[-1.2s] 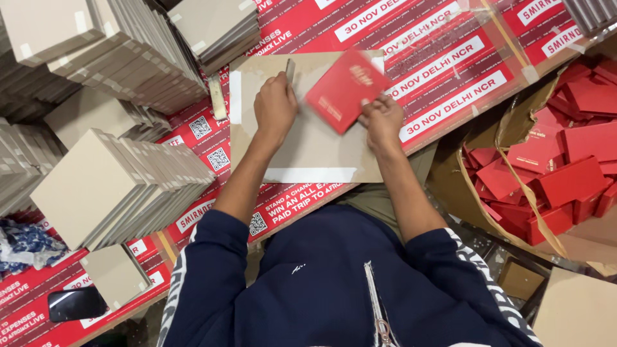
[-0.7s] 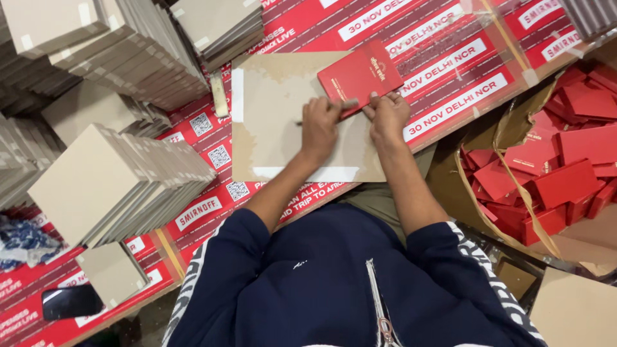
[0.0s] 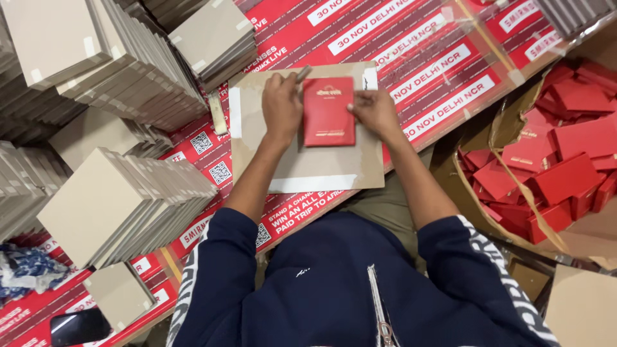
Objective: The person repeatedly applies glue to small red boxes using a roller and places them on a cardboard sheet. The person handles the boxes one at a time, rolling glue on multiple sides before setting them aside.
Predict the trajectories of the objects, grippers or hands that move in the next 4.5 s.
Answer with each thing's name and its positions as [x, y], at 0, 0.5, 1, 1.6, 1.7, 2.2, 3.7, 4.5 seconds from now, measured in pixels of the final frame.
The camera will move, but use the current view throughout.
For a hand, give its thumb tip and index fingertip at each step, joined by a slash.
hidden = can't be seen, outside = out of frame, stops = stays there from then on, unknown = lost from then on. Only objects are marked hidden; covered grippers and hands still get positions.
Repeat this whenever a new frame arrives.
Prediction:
small red box with gold lettering: [329, 112] [332, 111] [333, 115] [349, 100] [350, 90] [334, 105] [330, 105] [335, 102]
small grey metal roller tool: [302, 75] [365, 118] [355, 95] [320, 100] [325, 96] [294, 97] [388, 76] [387, 131]
left hand: [292, 88]/[297, 74] [352, 123]/[359, 114] [348, 109]/[351, 101] [317, 105]/[312, 105] [320, 103]/[317, 100] [288, 109]/[290, 95] [387, 96]/[383, 92] [379, 129]/[377, 127]
right hand: [350, 102]/[357, 90] [346, 146]/[350, 133] [352, 149]/[372, 128] [355, 113]/[374, 97] [356, 106]/[372, 89] [334, 151]/[336, 128] [333, 161]/[337, 137] [340, 157]/[342, 133]

